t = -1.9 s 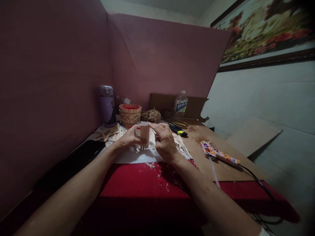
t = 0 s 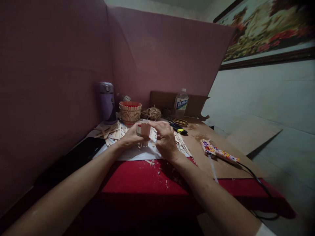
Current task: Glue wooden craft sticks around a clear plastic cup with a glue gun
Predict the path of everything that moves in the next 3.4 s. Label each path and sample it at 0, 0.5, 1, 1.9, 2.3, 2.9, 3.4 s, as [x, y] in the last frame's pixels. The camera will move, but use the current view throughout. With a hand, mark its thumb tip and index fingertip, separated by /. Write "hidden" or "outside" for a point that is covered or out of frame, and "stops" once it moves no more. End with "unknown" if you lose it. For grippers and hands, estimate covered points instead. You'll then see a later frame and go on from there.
right hand: [159, 136]/[147, 123] [159, 136]/[147, 124] [158, 136]/[147, 123] [157, 136]/[146, 121] [157, 136]/[146, 124] [157, 136]/[146, 124] [157, 132]/[151, 118]

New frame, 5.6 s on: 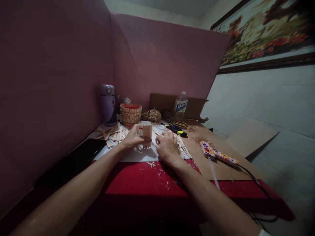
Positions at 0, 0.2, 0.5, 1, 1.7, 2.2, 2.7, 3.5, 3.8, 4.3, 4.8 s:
clear plastic cup with craft sticks glued on: [145, 135] [147, 135] [147, 135] [146, 136] [147, 135] [147, 135] [147, 136] [147, 136] [147, 137] [145, 134] [143, 126]
left hand: [151, 141]/[145, 127] [150, 139]/[144, 126] [150, 138]/[143, 126] [143, 125]/[145, 117] [150, 129]/[152, 125] [150, 128]/[152, 128] [151, 129]/[152, 129] [151, 130]/[153, 128] [151, 130]/[153, 129] [146, 128]/[148, 124] [137, 117]/[132, 116]
right hand: [159, 142]/[155, 143] [161, 142]/[156, 140] [160, 141]/[155, 138] [159, 139]/[154, 137] [158, 130]/[152, 126] [155, 129]/[147, 121] [156, 131]/[146, 123] [155, 131]/[146, 123] [155, 131]/[146, 123] [158, 130]/[154, 119] [147, 134]/[157, 120]

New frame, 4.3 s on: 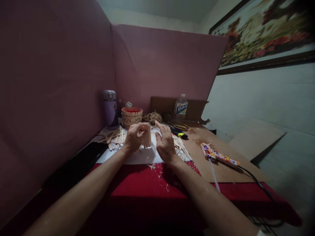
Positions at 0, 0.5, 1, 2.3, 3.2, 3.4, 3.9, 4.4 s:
clear plastic cup with craft sticks glued on: [146, 136] [143, 129] [147, 131] [146, 133] [145, 133] [145, 132] [149, 128] [144, 134]
left hand: [146, 131]/[147, 127] [136, 121]/[132, 120] [138, 121]/[136, 123] [148, 131]/[148, 128] [148, 132]/[145, 126] [147, 131]/[143, 125] [144, 128]/[139, 122] [143, 133]/[143, 128]
right hand: [157, 133]/[153, 122] [147, 137]/[156, 122] [148, 138]/[158, 120] [148, 136]/[155, 125] [154, 131]/[155, 124] [154, 131]/[155, 123] [161, 129]/[162, 121] [171, 124]/[167, 122]

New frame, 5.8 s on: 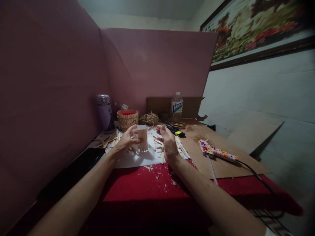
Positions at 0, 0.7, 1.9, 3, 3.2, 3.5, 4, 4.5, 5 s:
left hand: [143, 139]/[139, 124] [132, 140]/[132, 131] [147, 139]/[141, 126] unknown
right hand: [162, 124]/[156, 127] [162, 124]/[156, 128] [160, 126]/[154, 129] [158, 126]/[153, 130] [159, 126]/[153, 131] [157, 127]/[152, 130] [149, 136]/[143, 128] [150, 135]/[146, 123] [147, 137]/[142, 129]

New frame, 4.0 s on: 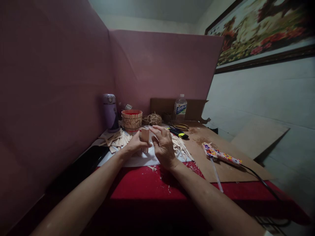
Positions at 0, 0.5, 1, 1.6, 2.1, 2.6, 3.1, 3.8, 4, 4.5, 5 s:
left hand: [152, 145]/[150, 134] [152, 138]/[152, 132] [151, 132]/[154, 131] [149, 130]/[154, 130] [150, 130]/[154, 130] [148, 129]/[152, 125] [150, 129]/[150, 126] [155, 137]/[155, 127] [155, 136]/[155, 128] [156, 136]/[155, 129] [157, 135]/[156, 129]
right hand: [153, 136]/[149, 128] [155, 135]/[152, 123] [152, 137]/[147, 129] [148, 140]/[147, 128] [146, 142]/[149, 128] [149, 140]/[148, 125] [147, 144]/[148, 125] [148, 154]/[156, 117] [147, 158]/[155, 118] [145, 163]/[153, 121] [147, 162]/[151, 123]

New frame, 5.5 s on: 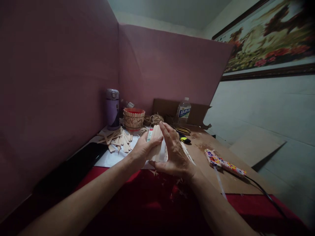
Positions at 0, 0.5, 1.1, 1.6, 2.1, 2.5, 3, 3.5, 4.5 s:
clear plastic cup with craft sticks glued on: [157, 144] [157, 144] [157, 143] [157, 144] [157, 144] [158, 144] [154, 138] [150, 135] [150, 135]
left hand: [164, 136]/[162, 131] [164, 137]/[161, 131] [163, 137]/[160, 133] [163, 137]/[160, 132] [163, 137]/[161, 132] [163, 137]/[161, 132] [159, 131]/[158, 127] [157, 129]/[152, 124] [154, 128]/[155, 124]
right hand: [152, 160]/[159, 123] [151, 161]/[161, 122] [153, 160]/[159, 122] [153, 160]/[159, 122] [153, 159]/[158, 123] [152, 160]/[159, 122] [148, 162]/[161, 122] [152, 146]/[161, 122] [159, 139]/[158, 124]

